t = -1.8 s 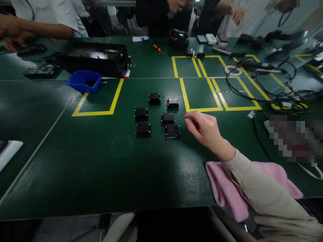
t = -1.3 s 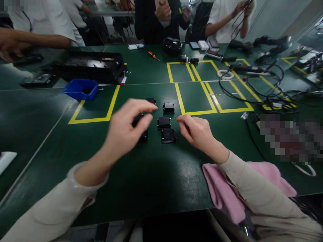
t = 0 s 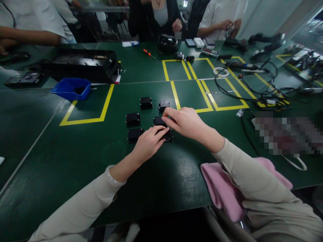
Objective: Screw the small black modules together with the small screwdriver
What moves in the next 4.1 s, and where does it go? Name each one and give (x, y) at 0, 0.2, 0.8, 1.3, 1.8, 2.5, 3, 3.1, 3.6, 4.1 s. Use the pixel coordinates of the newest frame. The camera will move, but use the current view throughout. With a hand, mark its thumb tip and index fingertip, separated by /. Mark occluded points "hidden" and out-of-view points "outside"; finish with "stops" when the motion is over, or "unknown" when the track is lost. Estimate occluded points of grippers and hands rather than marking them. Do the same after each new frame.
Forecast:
small screwdriver: (166, 118) (171, 118) (176, 123) stops
right hand: (162, 117)/(165, 118) (168, 117)/(169, 119) (174, 123)/(172, 120) stops

